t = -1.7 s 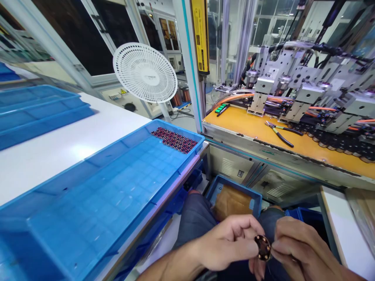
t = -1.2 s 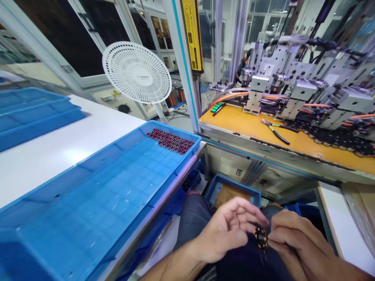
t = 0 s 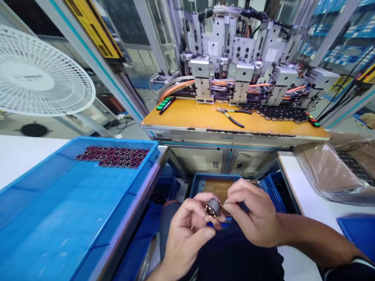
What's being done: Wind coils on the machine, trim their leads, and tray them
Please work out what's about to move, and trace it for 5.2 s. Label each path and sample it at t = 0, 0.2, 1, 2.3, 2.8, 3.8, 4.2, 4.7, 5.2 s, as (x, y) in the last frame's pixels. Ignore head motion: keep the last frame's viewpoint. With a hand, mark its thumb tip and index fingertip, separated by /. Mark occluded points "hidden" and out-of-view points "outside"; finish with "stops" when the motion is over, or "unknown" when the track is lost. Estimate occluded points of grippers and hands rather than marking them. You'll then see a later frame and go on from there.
wound stator coil: (213, 208) (214, 211) (220, 201) (217, 217) (207, 211) (200, 200) (196, 205) stops
green-and-black wire cutters: (231, 115) (231, 115) (231, 115) (231, 115) (233, 116) (233, 224) (226, 223) (228, 221) (239, 222)
left hand: (212, 225)/(202, 218) (213, 219)/(199, 218) (196, 193)/(199, 188) (215, 221)/(223, 212) (203, 222)/(211, 220) (197, 207)/(200, 201) (193, 214)/(197, 206) (195, 214)/(200, 207) (196, 221)/(174, 214)
right hand: (229, 203)/(228, 212) (225, 205)/(227, 215) (223, 206)/(221, 200) (236, 221)/(229, 219) (228, 133)/(228, 127) (241, 250)/(223, 212) (233, 248)/(215, 211) (228, 236)/(210, 215) (249, 253)/(229, 211)

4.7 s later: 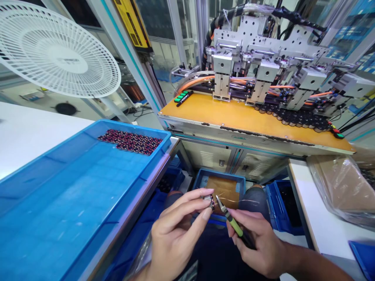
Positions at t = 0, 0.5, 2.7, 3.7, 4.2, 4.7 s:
wound stator coil: (209, 203) (210, 204) (143, 217) (105, 145) hidden hidden
green-and-black wire cutters: (234, 223) (248, 228) (223, 109) (218, 106) stops
left hand: (205, 210)/(212, 205) (204, 218)/(187, 208) (133, 217)/(145, 208) (116, 143)/(110, 140) unknown
right hand: (233, 239)/(219, 214) (256, 262)/(241, 214) (222, 114)/(221, 105) (209, 107)/(212, 99) (305, 187)/(305, 174) unknown

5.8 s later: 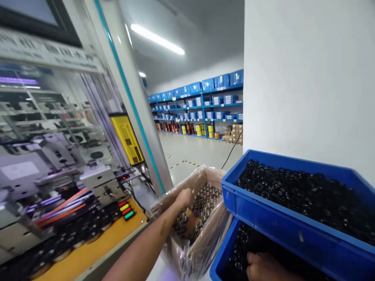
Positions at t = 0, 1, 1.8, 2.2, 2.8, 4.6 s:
left hand: (202, 196)/(200, 192) outside unknown
right hand: (255, 280)/outside outside unknown

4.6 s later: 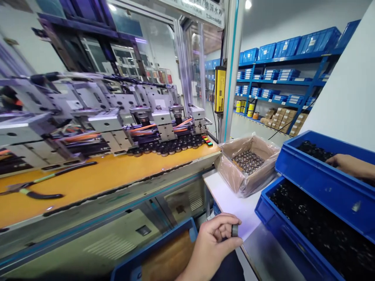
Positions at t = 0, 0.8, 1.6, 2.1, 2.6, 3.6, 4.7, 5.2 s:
steel stator core: (234, 230) (249, 235) (254, 246) (255, 249) (253, 239) (146, 157) hidden hidden
black plastic insulator cap: hidden (256, 234) (259, 243) (254, 243) (252, 233) hidden hidden hidden
left hand: (243, 244)/(239, 225) (255, 248)/(254, 226) (261, 259)/(254, 236) (249, 252)/(255, 241) (241, 237)/(243, 222) (151, 156)/(146, 156) unknown
right hand: (332, 156)/(332, 161) (261, 243)/(257, 242) (261, 260)/(258, 242) (266, 252)/(258, 245) (261, 244)/(257, 235) (266, 239)/(251, 231) unknown

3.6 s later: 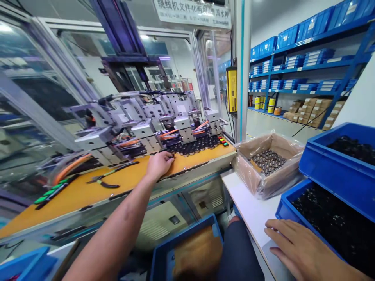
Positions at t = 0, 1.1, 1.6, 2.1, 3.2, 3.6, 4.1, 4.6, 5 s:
steel stator core: hidden hidden hidden hidden (252, 242) (259, 248) stops

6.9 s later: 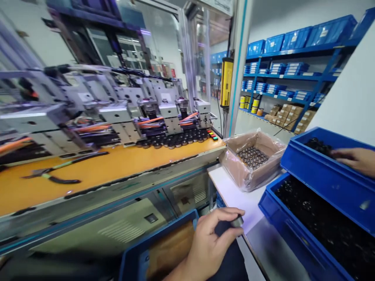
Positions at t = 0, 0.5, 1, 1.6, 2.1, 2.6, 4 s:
steel stator core: (237, 221) (233, 216) (232, 219) (258, 231) (255, 235) (259, 238) (229, 201)
black plastic insulator cap: (240, 223) (230, 217) (229, 218) hidden hidden hidden hidden
black plastic insulator cap: hidden hidden hidden (268, 233) (264, 236) (264, 234) (227, 200)
left hand: (239, 229)/(236, 221) (242, 230)/(236, 212) (238, 232)/(235, 211) (267, 246)/(266, 223) (264, 251)/(262, 224) (266, 251)/(257, 225) (222, 200)/(224, 194)

